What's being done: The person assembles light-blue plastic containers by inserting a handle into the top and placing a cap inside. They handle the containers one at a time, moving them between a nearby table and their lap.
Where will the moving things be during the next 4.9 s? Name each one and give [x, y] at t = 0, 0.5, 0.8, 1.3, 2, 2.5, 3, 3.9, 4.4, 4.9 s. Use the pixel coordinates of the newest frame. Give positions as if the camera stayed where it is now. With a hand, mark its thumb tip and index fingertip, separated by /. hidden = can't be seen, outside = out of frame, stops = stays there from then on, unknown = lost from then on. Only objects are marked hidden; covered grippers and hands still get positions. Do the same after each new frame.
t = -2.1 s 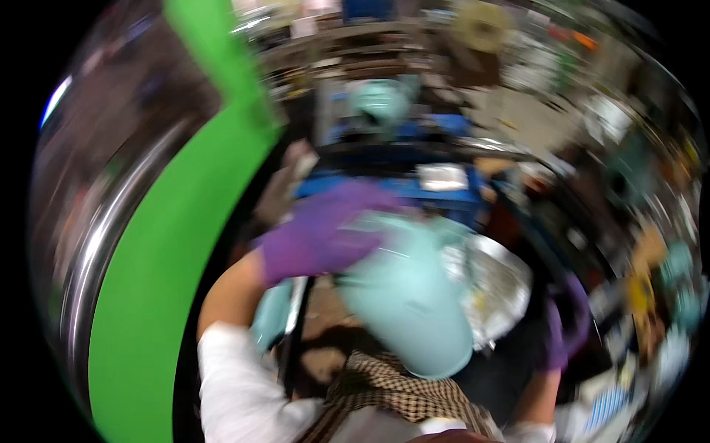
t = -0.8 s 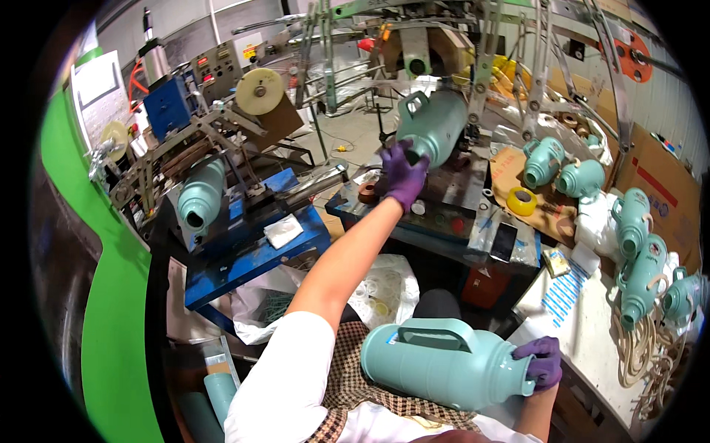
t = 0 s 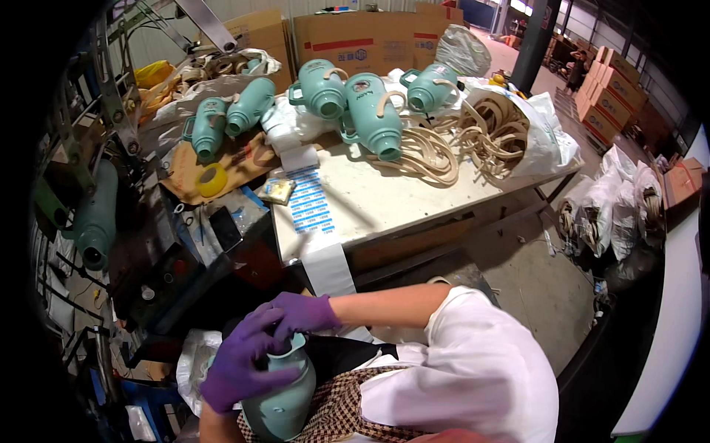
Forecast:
light-blue plastic flask shell: [280, 388] [256, 388] [253, 377] [256, 375] [242, 385] [247, 406] [246, 411] outside [193, 436] [200, 437]
beige curved plastic handle: hidden hidden hidden hidden [408, 120] [383, 70] [313, 100] [120, 352] [122, 338] [101, 314]
left hand: [292, 377]/[280, 350] [250, 370]/[235, 361] [249, 366]/[236, 358] [247, 366]/[232, 357] [206, 367]/[196, 349] [160, 376]/[157, 366] [152, 385]/[156, 364] [160, 413]/[161, 404] [165, 404]/[168, 395] [166, 400]/[167, 379]
right hand: [271, 344]/[259, 339] [413, 175]/[409, 183] [436, 165]/[429, 171] [444, 130]/[443, 141] [412, 175]/[409, 165] [387, 144]/[389, 125] [356, 175]/[337, 158] [159, 344]/[148, 351] [168, 334]/[156, 339] [180, 335]/[165, 332]

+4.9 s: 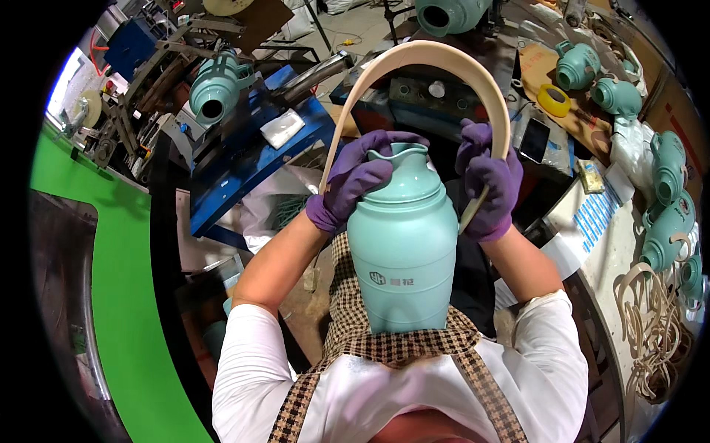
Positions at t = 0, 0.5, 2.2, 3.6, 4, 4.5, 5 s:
light-blue plastic flask shell: [403, 241] [419, 249] hidden hidden hidden hidden hidden
light-blue plastic flask shell: [230, 300] [230, 300] [230, 300] [167, 305] [286, 279] [282, 272] [271, 266]
beige curved plastic handle: [427, 52] [423, 98] hidden hidden hidden hidden hidden
left hand: [387, 166]/[399, 155] [346, 159]/[404, 130] [274, 343]/[285, 344] [231, 304]/[208, 293] [332, 285]/[307, 261] [335, 280]/[321, 264] [320, 276]/[297, 264]
right hand: [480, 160]/[465, 139] [485, 161]/[455, 151] [590, 168]/[593, 157] [351, 299]/[330, 275] [342, 311]/[317, 289] [347, 306]/[330, 292] [394, 194]/[398, 190]

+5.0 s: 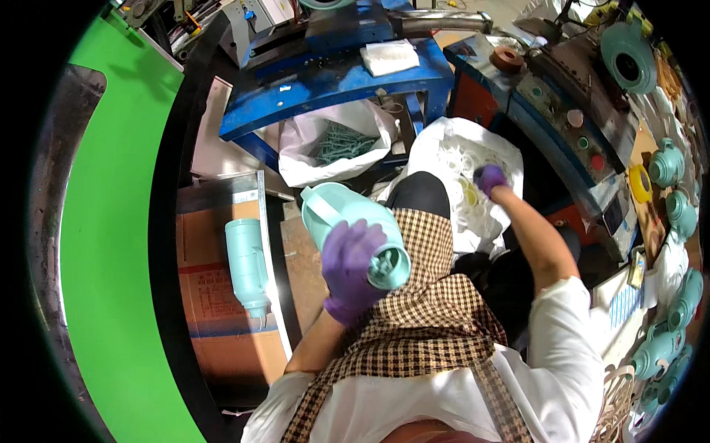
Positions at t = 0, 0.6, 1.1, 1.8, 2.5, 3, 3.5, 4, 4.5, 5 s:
light-blue plastic flask shell: [353, 230] [351, 237] [371, 222] [376, 211] [339, 149] [296, 193] [372, 241] [365, 231] [366, 223] [407, 196]
small yellow-handled knife: [469, 194] [463, 241] [454, 286] [446, 298] [468, 239] [475, 213] [479, 192] stops
white plastic ring: hidden hidden [473, 307] [456, 312] [480, 245] [469, 253] [456, 263] [411, 265] hidden hidden
left hand: [398, 257]/[382, 236] [396, 265]/[373, 235] [431, 267]/[420, 245] [438, 270]/[431, 253] [366, 167]/[337, 137] [316, 223]/[250, 198] [400, 270]/[381, 238] [416, 263]/[414, 234] [428, 282]/[431, 252] [417, 307]/[430, 309]
right hand: [472, 181]/[476, 179] [486, 172]/[487, 158] [466, 293]/[455, 289] [445, 297]/[439, 302] [483, 225]/[460, 230] [467, 197]/[461, 180] [447, 283]/[453, 274] [418, 280]/[403, 270] [420, 299]/[411, 290] [584, 311]/[587, 304]

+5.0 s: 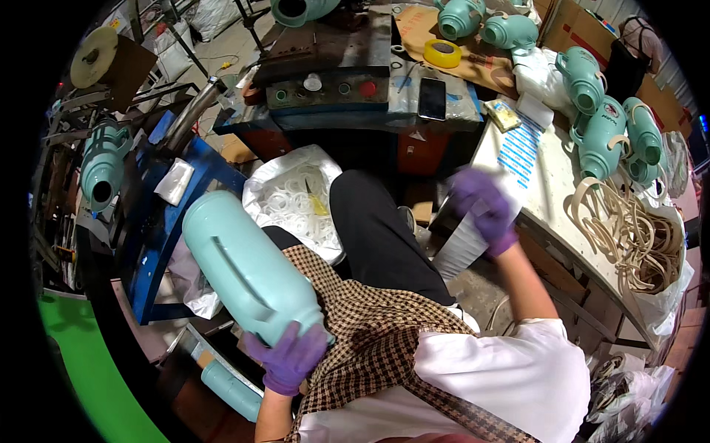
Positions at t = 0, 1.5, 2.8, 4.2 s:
light-blue plastic flask shell: [103, 166] [103, 166] [162, 348] [255, 292]
light-blue plastic flask shell: [251, 269] [247, 294] [247, 168] [68, 218]
left hand: [315, 338]/[319, 334] [308, 373]/[283, 358] [206, 400]/[184, 401] [216, 323]/[197, 262]
right hand: [460, 209]/[455, 202] [237, 213]/[230, 190] [368, 113]/[371, 85] [309, 57]/[318, 23]

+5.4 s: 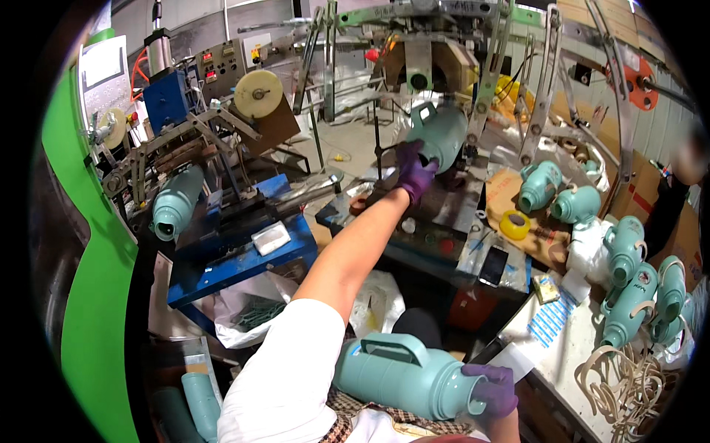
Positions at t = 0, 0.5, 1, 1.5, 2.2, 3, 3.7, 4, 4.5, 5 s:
light-blue plastic flask shell: [410, 377] [409, 370] [347, 330] [339, 353] [327, 357] [334, 353] [420, 348] [608, 258] hidden hidden
beige curved plastic handle: hidden hidden [598, 361] [587, 281] [315, 240] [356, 235] [384, 405] [622, 227] hidden hidden
left hand: [433, 159]/[418, 140] [448, 345]/[471, 315] [342, 262]/[352, 252] [324, 277]/[337, 269] [319, 295]/[326, 289] [322, 304]/[342, 285] [346, 383]/[376, 370] [310, 344]/[324, 357] [237, 417]/[244, 415] [226, 439]/[214, 438]
right hand: [469, 393]/[462, 373] [444, 352]/[443, 321] [590, 388]/[592, 385] [578, 325]/[582, 308] [353, 280]/[345, 278] [391, 285]/[378, 259] [471, 295]/[463, 285] [615, 317]/[608, 309] [498, 258]/[511, 235] [304, 405]/[273, 386]

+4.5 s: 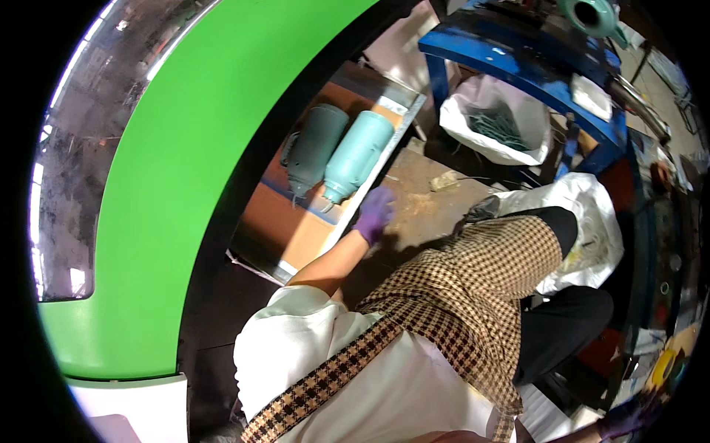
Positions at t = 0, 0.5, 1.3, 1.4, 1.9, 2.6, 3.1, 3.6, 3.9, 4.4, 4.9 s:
light-blue plastic flask shell: [357, 155] [356, 148] [382, 118] [410, 131] [555, 216] [529, 141] [537, 200] [553, 209] [585, 265] [592, 283] [592, 273]
small blue and white sticker: hidden hidden hidden hidden hidden hidden hidden hidden hidden [576, 429] [617, 307]
left hand: [384, 190]/[391, 193] [342, 187]/[332, 177] [401, 124]/[395, 96] [433, 164]/[437, 133] [514, 267]/[530, 243] [506, 190]/[514, 149] [511, 242]/[532, 204] [510, 260]/[538, 237] [525, 269]/[549, 245] [468, 303]/[473, 319] [476, 308]/[490, 327]
right hand: [648, 381]/[661, 383] [529, 348]/[521, 276] [527, 291]/[536, 265] [488, 280]/[500, 253] [477, 277]/[491, 263] [572, 248]/[579, 246] [519, 269]/[521, 243] [507, 263]/[504, 243] [506, 273]/[508, 256] [573, 428]/[575, 431] [622, 320]/[625, 315]

